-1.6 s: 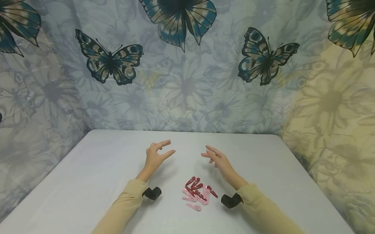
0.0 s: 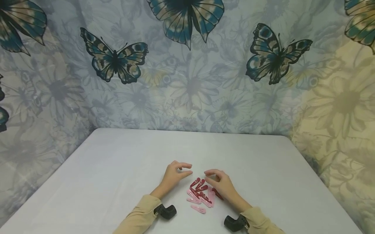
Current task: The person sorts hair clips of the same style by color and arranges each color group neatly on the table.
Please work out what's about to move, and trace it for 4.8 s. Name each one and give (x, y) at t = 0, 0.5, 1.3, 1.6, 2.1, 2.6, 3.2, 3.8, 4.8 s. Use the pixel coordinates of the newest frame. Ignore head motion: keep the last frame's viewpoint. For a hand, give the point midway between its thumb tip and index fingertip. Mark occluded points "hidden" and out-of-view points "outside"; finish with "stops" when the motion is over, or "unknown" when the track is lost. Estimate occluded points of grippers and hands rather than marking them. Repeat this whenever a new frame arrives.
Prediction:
red snap hair clip: (195, 182) (195, 182) (196, 181) (195, 181) (192, 178) (191, 176) (183, 168) (153, 157) (135, 154)
left hand: (197, 170) (202, 175) (203, 180) (203, 181) (200, 176) (198, 174) (190, 166) (161, 154) (142, 151)
right hand: (210, 177) (209, 179) (205, 182) (205, 183) (207, 183) (206, 183) (206, 184) (206, 184) (208, 181)

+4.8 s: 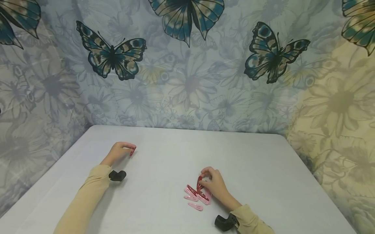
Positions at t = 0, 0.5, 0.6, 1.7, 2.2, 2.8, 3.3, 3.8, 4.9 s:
red snap hair clip: (199, 182) (199, 182) (199, 182) (199, 182) (199, 182) (197, 183) (196, 184) (199, 182) (181, 162)
right hand: (205, 179) (205, 179) (206, 179) (205, 180) (205, 180) (204, 180) (204, 182) (204, 176) (185, 159)

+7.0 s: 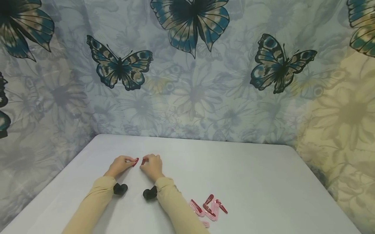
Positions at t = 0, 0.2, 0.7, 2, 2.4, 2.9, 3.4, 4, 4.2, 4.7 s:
right hand: (146, 164) (146, 164) (146, 164) (171, 152) (188, 164) (203, 190) (204, 197) (203, 207) stops

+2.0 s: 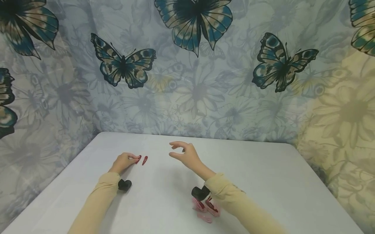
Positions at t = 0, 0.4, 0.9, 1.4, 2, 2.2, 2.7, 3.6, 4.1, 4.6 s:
right hand: (174, 149) (191, 161) (206, 187) (207, 194) (205, 204) (206, 203) (205, 203) (207, 201) (207, 194) (207, 192)

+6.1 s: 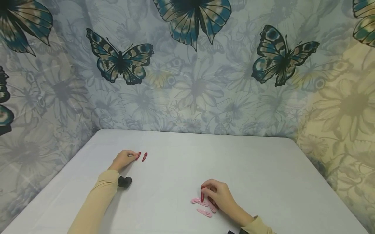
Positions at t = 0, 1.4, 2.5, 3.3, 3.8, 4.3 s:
red snap hair clip: (203, 194) (198, 181) (169, 161) (157, 157) (159, 156) (153, 157)
right hand: (207, 189) (201, 178) (173, 160) (162, 156) (163, 156) (157, 157)

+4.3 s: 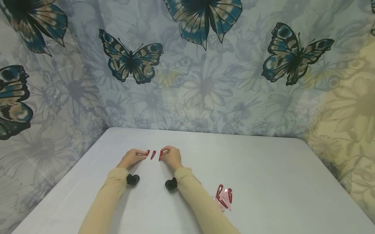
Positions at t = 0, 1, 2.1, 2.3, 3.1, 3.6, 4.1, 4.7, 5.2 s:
right hand: (166, 155) (164, 155) (165, 155) (165, 156) (172, 151) (178, 149) (190, 154) (208, 162) (221, 175)

